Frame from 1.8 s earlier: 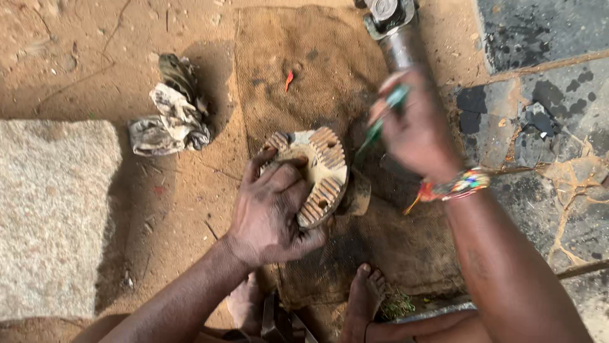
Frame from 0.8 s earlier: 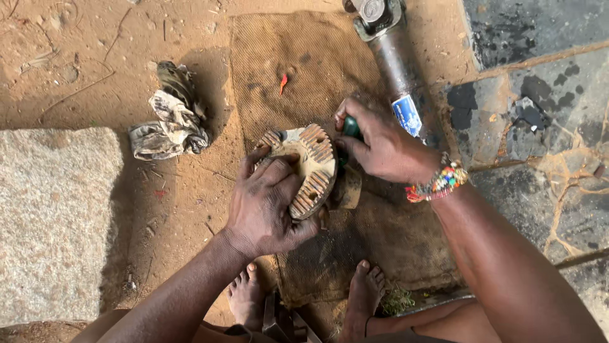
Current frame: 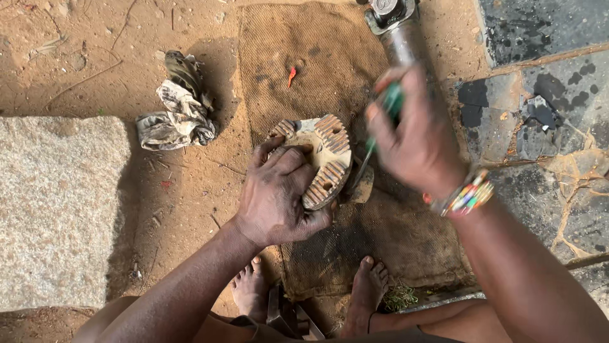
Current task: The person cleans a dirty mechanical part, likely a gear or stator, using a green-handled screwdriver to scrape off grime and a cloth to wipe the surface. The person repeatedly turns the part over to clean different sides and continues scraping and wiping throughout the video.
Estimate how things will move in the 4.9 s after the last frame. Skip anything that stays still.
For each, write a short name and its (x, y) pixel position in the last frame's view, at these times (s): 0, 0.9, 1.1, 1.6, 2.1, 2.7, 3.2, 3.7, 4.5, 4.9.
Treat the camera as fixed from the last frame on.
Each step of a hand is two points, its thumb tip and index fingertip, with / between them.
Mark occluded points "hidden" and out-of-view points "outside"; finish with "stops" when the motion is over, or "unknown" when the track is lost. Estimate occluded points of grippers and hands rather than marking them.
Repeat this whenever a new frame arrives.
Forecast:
dirty serrated metal flange yoke joint: (324, 162) (325, 163) (329, 157) (332, 155) (345, 154) (337, 170) (330, 160) (327, 152) (312, 201) (319, 198)
green-handled screwdriver: (373, 139) (389, 164) (387, 176) (405, 202) (403, 237) (384, 216) stops
stained white rag: (177, 119) (177, 119) (177, 119) (177, 119) (177, 119) (177, 119) (177, 119) (175, 122) (253, 193) (517, 254)
left hand: (328, 206)/(318, 172) (330, 203)/(318, 166) (341, 198)/(320, 160) (340, 190)/(319, 155) (348, 175)/(342, 138) (344, 178)/(350, 146) (290, 114)/(267, 94) (190, 138)/(190, 140) (208, 107)/(208, 106) (440, 228)/(450, 189)
right hand: (373, 112)/(384, 96) (389, 135)/(401, 124) (379, 163)/(396, 150) (406, 189)/(418, 185) (403, 216)/(415, 197) (370, 183)/(372, 146) (362, 186)/(372, 144) (354, 186)/(368, 140) (377, 216)/(398, 158) (578, 228)/(564, 190)

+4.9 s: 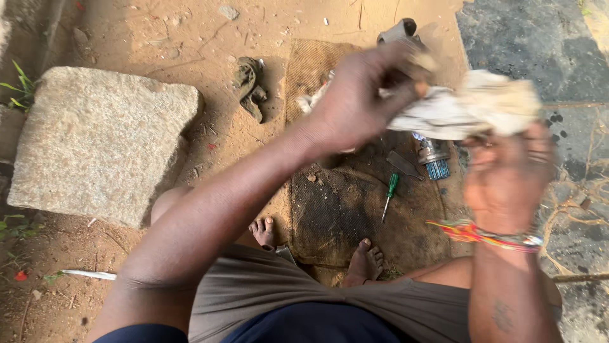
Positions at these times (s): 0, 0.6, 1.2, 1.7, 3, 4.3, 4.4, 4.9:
dirty serrated metal flange yoke joint: (350, 110) (358, 107) (349, 108) (343, 113) (373, 100) (362, 108) stops
green-handled screwdriver: (390, 194) (390, 194) (390, 194) (390, 194) (400, 183) (395, 107) (383, 110) (395, 107)
stained white rag: (462, 107) (414, 140) (334, 102) (335, 135) (346, 97) (333, 147) stops
left hand: (420, 87)/(425, 61) (342, 105)/(331, 84) (342, 122)/(328, 116) (320, 142)/(319, 134) (352, 111)/(334, 100) (338, 107)/(336, 103) (337, 108)/(337, 104) (336, 107)/(323, 104)
right hand: (510, 130)/(504, 114) (431, 125)/(426, 125) (353, 84)/(351, 77) (341, 89)/(347, 84) (397, 185)/(403, 185) (388, 108)/(399, 103) (386, 108)/(395, 103) (382, 112)/(393, 104)

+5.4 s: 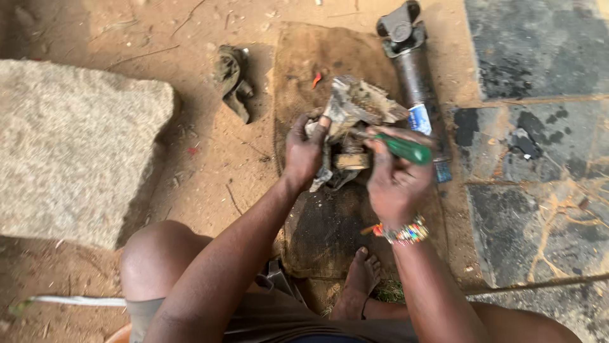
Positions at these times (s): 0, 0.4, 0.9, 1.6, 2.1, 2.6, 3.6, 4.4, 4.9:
green-handled screwdriver: (385, 140) (394, 142) (368, 147) (404, 139) (379, 159) (388, 152) (374, 163) (388, 151) (372, 156)
right hand: (384, 143)/(397, 133) (386, 143)/(397, 134) (366, 146)/(371, 138) (408, 139)/(415, 138) (385, 151)/(388, 152) (392, 144)/(396, 145) (374, 160)/(381, 158) (386, 144)/(393, 145) (373, 152)/(377, 153)

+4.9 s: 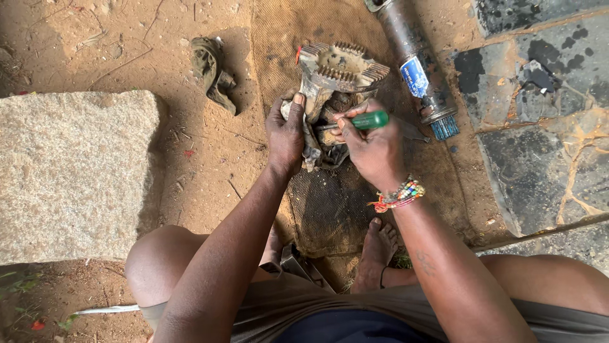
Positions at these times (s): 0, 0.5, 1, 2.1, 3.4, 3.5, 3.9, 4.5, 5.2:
dirty serrated metal flange yoke joint: (335, 86) (328, 98) (317, 107) (328, 97) (327, 94) (325, 90) (326, 92) (325, 93) (331, 87)
green-handled screwdriver: (352, 123) (363, 138) (344, 43) (371, 46) (373, 41) (371, 38) (372, 40) (368, 42) (364, 39)
stained white rag: (312, 151) (312, 165) (312, 160) (309, 140) (278, 113) (255, 94) (281, 119) (279, 122) (268, 98)
left hand: (298, 99)/(300, 93) (270, 122)/(265, 122) (290, 111)/(299, 104) (279, 120)/(294, 112) (268, 97)/(275, 103) (276, 97)/(280, 105) (308, 154)/(308, 127) (317, 140)/(321, 124) (279, 117)/(282, 92)
right hand: (347, 119)/(351, 119) (359, 139)/(366, 133) (326, 39)/(331, 30) (349, 44)/(355, 39) (347, 38)/(353, 33) (346, 36)/(351, 31) (348, 42)/(354, 37) (344, 41)/(350, 37) (339, 40)/(345, 35)

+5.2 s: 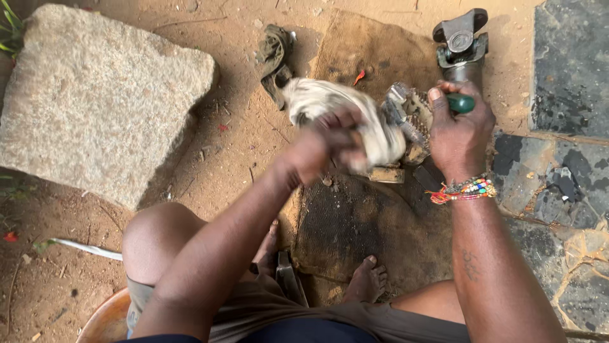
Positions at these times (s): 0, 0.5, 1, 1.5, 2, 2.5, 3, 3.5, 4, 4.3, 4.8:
dirty serrated metal flange yoke joint: (403, 129) (406, 119) (399, 123) (406, 120) (407, 138) (421, 128) (410, 127) (424, 169) (410, 115) (410, 110) (404, 104)
green-handled screwdriver: (456, 102) (454, 97) (443, 100) (453, 98) (453, 113) (458, 109) (462, 106) (463, 106) (457, 90) (468, 84) (468, 78)
stained white rag: (347, 116) (381, 134) (362, 137) (372, 136) (375, 156) (384, 150) (370, 159) (401, 132) (380, 138) (384, 155) (361, 144)
left hand: (352, 137)/(360, 116) (380, 154)/(372, 111) (376, 136)/(358, 109) (381, 114)/(376, 98) (378, 155)/(375, 132) (377, 158)/(380, 137) (381, 153)/(381, 149) (394, 153)/(392, 138) (368, 147)/(374, 132) (351, 160)/(378, 149) (354, 132)/(348, 129)
right hand: (433, 93)/(440, 91) (433, 93)/(440, 91) (422, 93)/(430, 90) (435, 88)/(444, 83) (436, 106)/(443, 107) (426, 101)/(429, 105) (443, 97)/(445, 103) (440, 98)/(446, 101) (440, 79)/(449, 77) (450, 74)/(459, 73) (450, 67)/(457, 68)

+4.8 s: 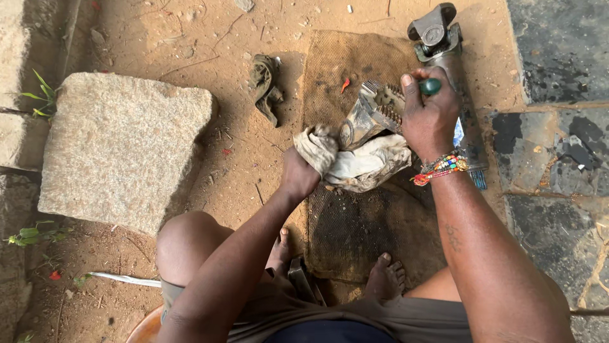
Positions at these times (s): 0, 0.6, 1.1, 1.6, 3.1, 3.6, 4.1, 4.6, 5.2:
dirty serrated metal flange yoke joint: (375, 118) (386, 121) (382, 114) (385, 115) (389, 114) (397, 115) stops
green-handled screwdriver: (426, 87) (458, 124) (374, 166) (368, 173) (416, 109) (421, 140) (422, 141) (396, 155) (420, 142)
stained white rag: (347, 160) (360, 156) (347, 158) (353, 150) (370, 150) (366, 152) (361, 151) (354, 150) (367, 158)
left hand: (337, 150)/(334, 148) (357, 138)/(351, 140) (331, 137)/(353, 144) (330, 127)/(336, 128) (349, 135)/(358, 133) (342, 141)/(354, 137) (342, 133)/(357, 130) (347, 126)/(364, 125) (347, 132)/(365, 134)
right hand: (408, 80)/(415, 80) (524, 115)/(477, 110) (376, 163)/(372, 158) (363, 173)/(366, 165) (399, 113)/(406, 106) (408, 141)/(414, 133) (414, 141)/(418, 134) (388, 151)/(388, 145) (405, 145)/(406, 138)

